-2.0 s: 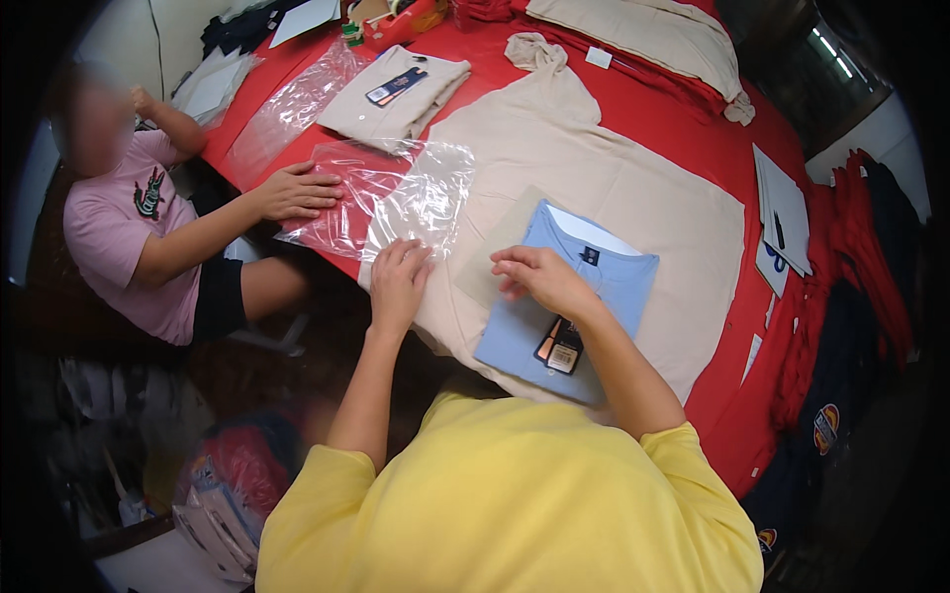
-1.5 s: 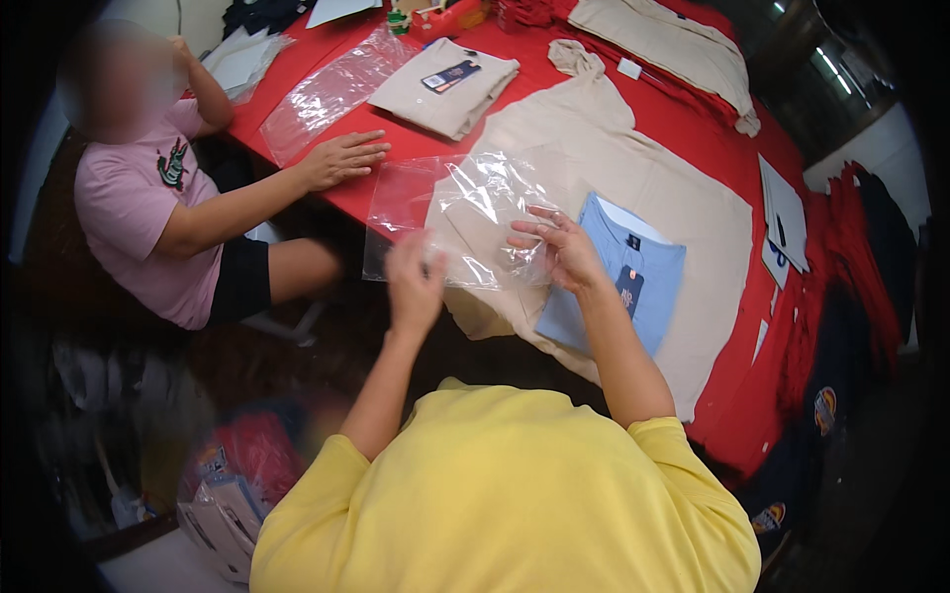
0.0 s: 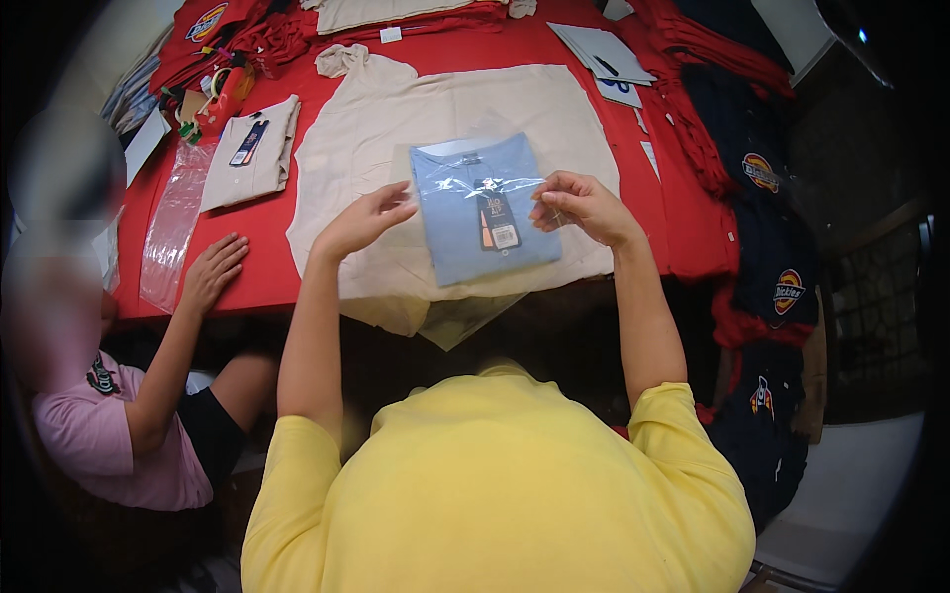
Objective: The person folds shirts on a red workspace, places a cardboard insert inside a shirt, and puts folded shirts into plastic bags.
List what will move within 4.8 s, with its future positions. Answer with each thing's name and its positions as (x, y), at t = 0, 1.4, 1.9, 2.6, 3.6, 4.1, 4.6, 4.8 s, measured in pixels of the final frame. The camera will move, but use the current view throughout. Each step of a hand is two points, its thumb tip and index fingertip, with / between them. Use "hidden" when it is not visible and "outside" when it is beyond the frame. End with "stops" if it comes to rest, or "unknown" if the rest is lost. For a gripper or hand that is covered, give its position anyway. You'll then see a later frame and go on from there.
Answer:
clear plastic bag: (475, 222) (484, 256) (478, 249) (409, 196) (392, 202) (382, 211) (379, 207) (375, 206)
left hand: (412, 210)/(405, 186) (464, 228)/(475, 214) (431, 200)/(438, 195) (291, 235)/(289, 220) (331, 237)/(307, 210) (436, 260)/(436, 230) (416, 250)/(417, 236) (419, 241)/(415, 234)
right hand: (546, 196)/(536, 199) (492, 182)/(490, 189) (505, 190)/(512, 194) (524, 171)/(524, 176) (560, 181)/(558, 175) (528, 209)/(527, 200) (515, 220)/(515, 209) (520, 226)/(521, 210)

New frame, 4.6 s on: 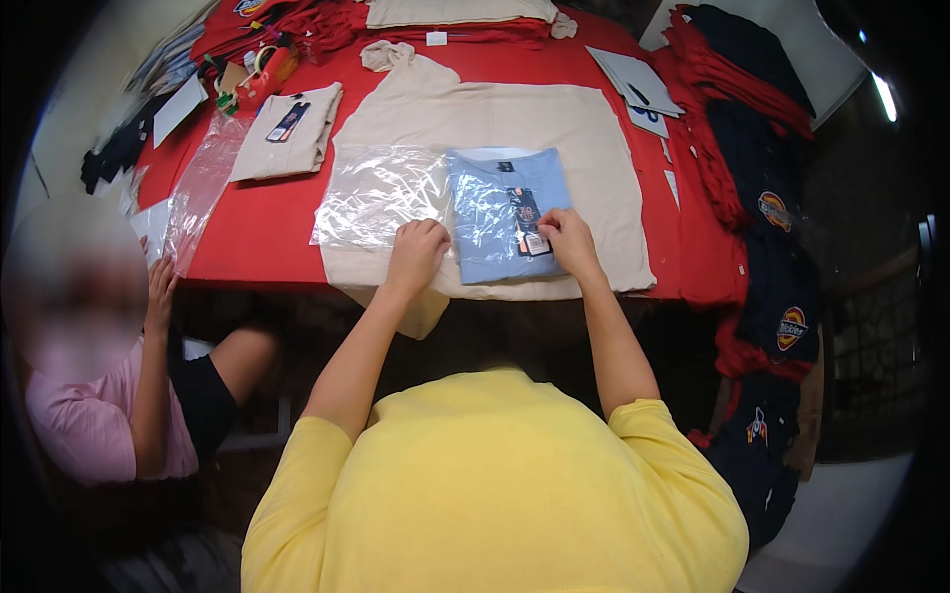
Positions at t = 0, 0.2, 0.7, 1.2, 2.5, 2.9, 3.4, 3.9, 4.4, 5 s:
clear plastic bag: (416, 200) (413, 198) (408, 196) (432, 189) (463, 204) (642, 169) (787, 196) hidden hidden hidden
left hand: (445, 248)/(447, 235) (450, 240)/(446, 232) (402, 180)/(399, 179) (407, 189)/(403, 188) (384, 200)/(397, 178) (388, 199)/(415, 178) (239, 222)/(236, 210) (172, 162)/(148, 184) (192, 66)/(153, 74) (276, 208)/(260, 214)
right hand: (542, 232)/(544, 222) (547, 238)/(550, 224) (531, 252)/(547, 210) (523, 223)/(506, 209) (469, 287)/(472, 211) (669, 193)/(676, 168) (787, 194)/(789, 194) (750, 157)/(756, 161) (748, 151)/(755, 155) (760, 155)/(769, 161)

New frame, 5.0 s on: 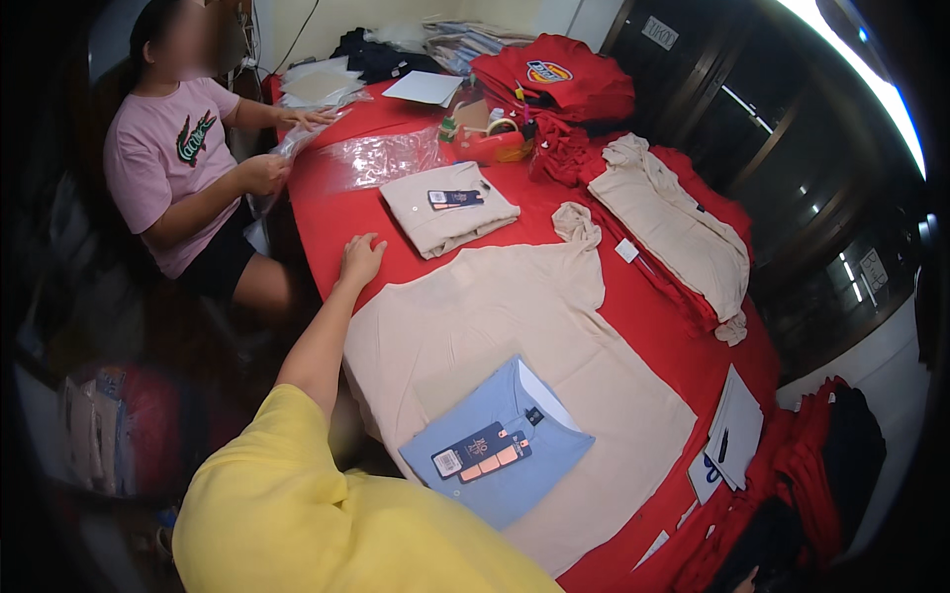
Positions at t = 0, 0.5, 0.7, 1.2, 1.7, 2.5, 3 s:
clear plastic bag: hidden (367, 163) (367, 163) (367, 163) (367, 163) (346, 388) (365, 456)
left hand: (384, 242)/(373, 232) (298, 245)/(263, 261) (283, 254)/(255, 270) (313, 277)/(313, 255) (351, 325)/(334, 275) (282, 320)/(308, 324) (330, 406)/(346, 410)
right hand: (759, 571)/(761, 580) (758, 515)/(768, 514) (714, 482)/(721, 475) (541, 413)/(539, 401) (430, 418)/(432, 408) (369, 437)/(373, 416) (404, 507)/(404, 493)

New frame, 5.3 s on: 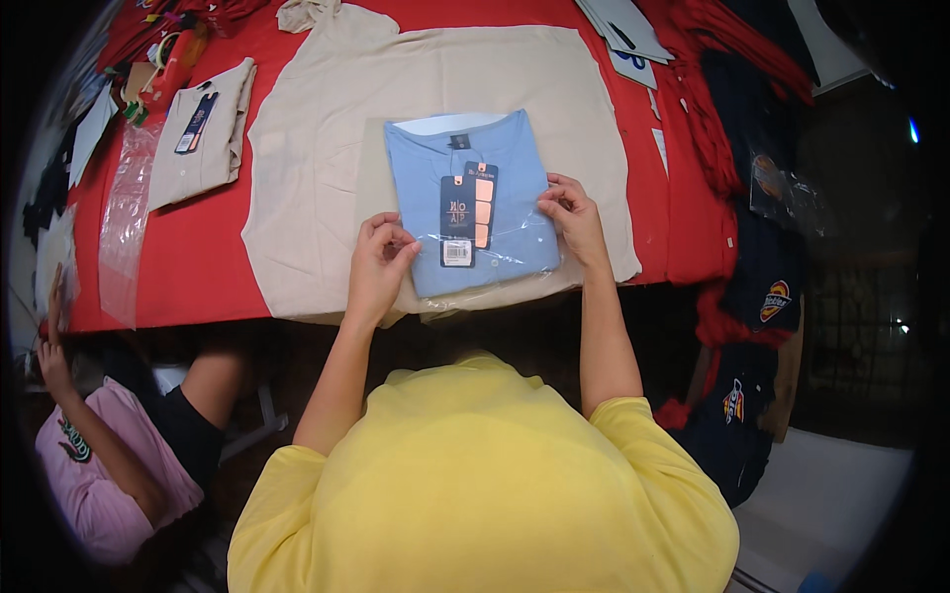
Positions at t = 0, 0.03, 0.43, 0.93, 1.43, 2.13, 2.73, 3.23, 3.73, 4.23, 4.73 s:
folded light blue shirt with tags: (472, 205) (472, 205) (471, 204) (471, 204) (471, 200) (467, 195) (470, 205) (459, 204) (452, 196) (423, 193) (415, 188)
clear plastic bag: (482, 267) (483, 266) (482, 264) (481, 260) (479, 225) (472, 217) (471, 219) (458, 204) (451, 197) (415, 196) (407, 192)
left hand: (415, 247)/(408, 241) (415, 243)/(407, 237) (406, 225)/(401, 224) (411, 207)/(403, 206) (403, 183)/(401, 165) (397, 165)/(386, 160) (397, 158)/(387, 153) (412, 94)/(402, 93) (402, 159)/(385, 161) (397, 131)/(398, 123) (396, 132)/(397, 126)
right hand: (541, 202)/(543, 199) (539, 201)/(541, 199) (538, 197)/(540, 192) (536, 186)/(537, 182) (529, 153)/(531, 149) (517, 138)/(522, 134) (525, 140)/(531, 139) (531, 112)/(530, 114) (545, 134)/(534, 127) (511, 186)/(504, 176) (498, 199)/(497, 176)

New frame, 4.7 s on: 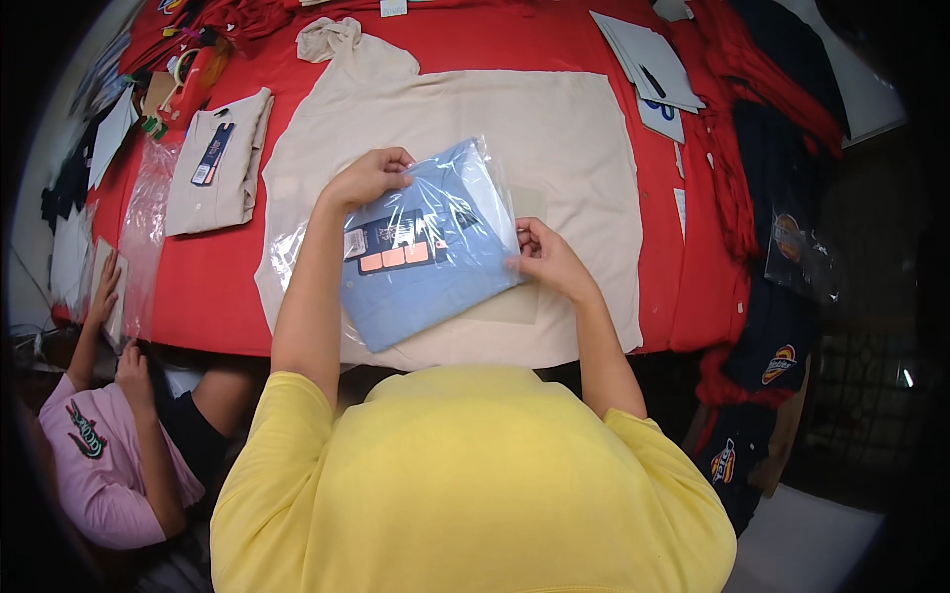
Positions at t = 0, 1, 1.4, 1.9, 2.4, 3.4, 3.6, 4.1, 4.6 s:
folded light blue shirt with tags: (426, 245) (426, 254) (427, 260) (422, 266) (430, 279) (428, 279) (430, 277) (426, 277) (421, 276)
clear plastic bag: (419, 248) (419, 254) (420, 259) (416, 267) (425, 279) (424, 279) (425, 277) (422, 277) (415, 277)
left hand: (410, 184)/(413, 177) (414, 191)/(413, 183) (411, 198)/(412, 188) (453, 185)/(462, 154) (491, 263)/(502, 248) (493, 277)/(508, 265) (494, 279)/(505, 266) (493, 282)/(504, 272) (504, 280)/(523, 254)
right hand: (508, 262)/(510, 236) (499, 268)/(506, 253) (511, 271)/(505, 253) (509, 263)/(503, 248) (517, 268)/(525, 257) (538, 288)/(536, 275) (533, 308)/(526, 296) (532, 285)/(524, 278) (517, 290)/(524, 276)

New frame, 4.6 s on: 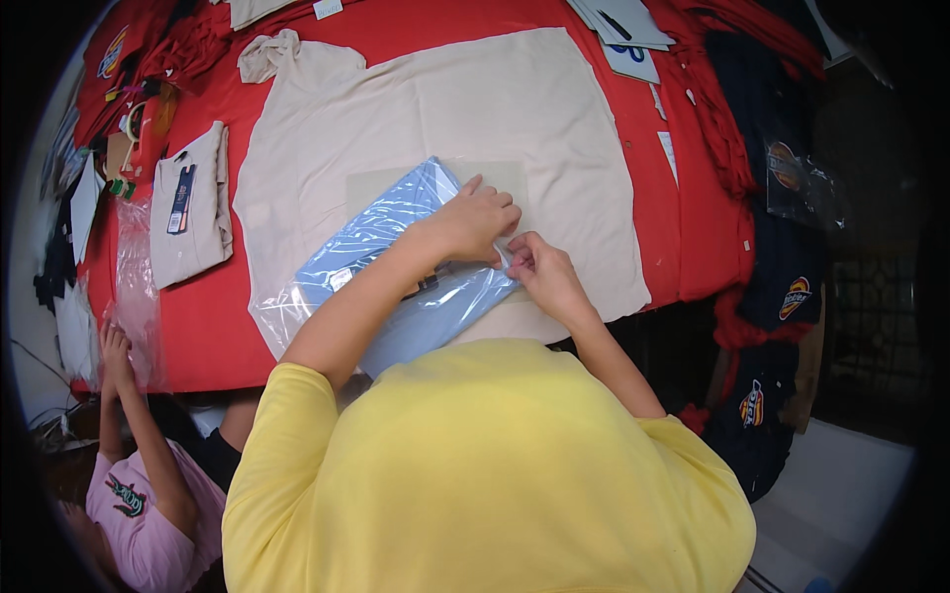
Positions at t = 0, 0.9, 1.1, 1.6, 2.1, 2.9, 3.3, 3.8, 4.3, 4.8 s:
folded light blue shirt with tags: (410, 273) (431, 266) (406, 232) (383, 237) (394, 249) (388, 255) (383, 254) (381, 252) (380, 253) (397, 255)
clear plastic bag: (404, 274) (431, 263) (406, 232) (381, 239) (397, 252) (395, 261) (392, 261) (391, 259) (391, 261) (409, 264)
left hand: (494, 259)/(510, 229) (466, 163)/(466, 151) (516, 159)/(499, 129) (504, 262)/(495, 248) (526, 280)/(525, 258) (399, 287)/(373, 271) (398, 290)/(372, 271) (401, 289)/(379, 271) (400, 288)/(382, 265) (396, 295)/(388, 262)
right hand: (510, 268)/(515, 251) (531, 258)/(533, 242) (513, 272)/(513, 258) (504, 296)/(492, 282) (471, 256)/(465, 260) (472, 263)/(449, 240) (439, 295)/(413, 238) (434, 285)/(404, 237) (428, 280)/(399, 246) (502, 286)/(483, 264)

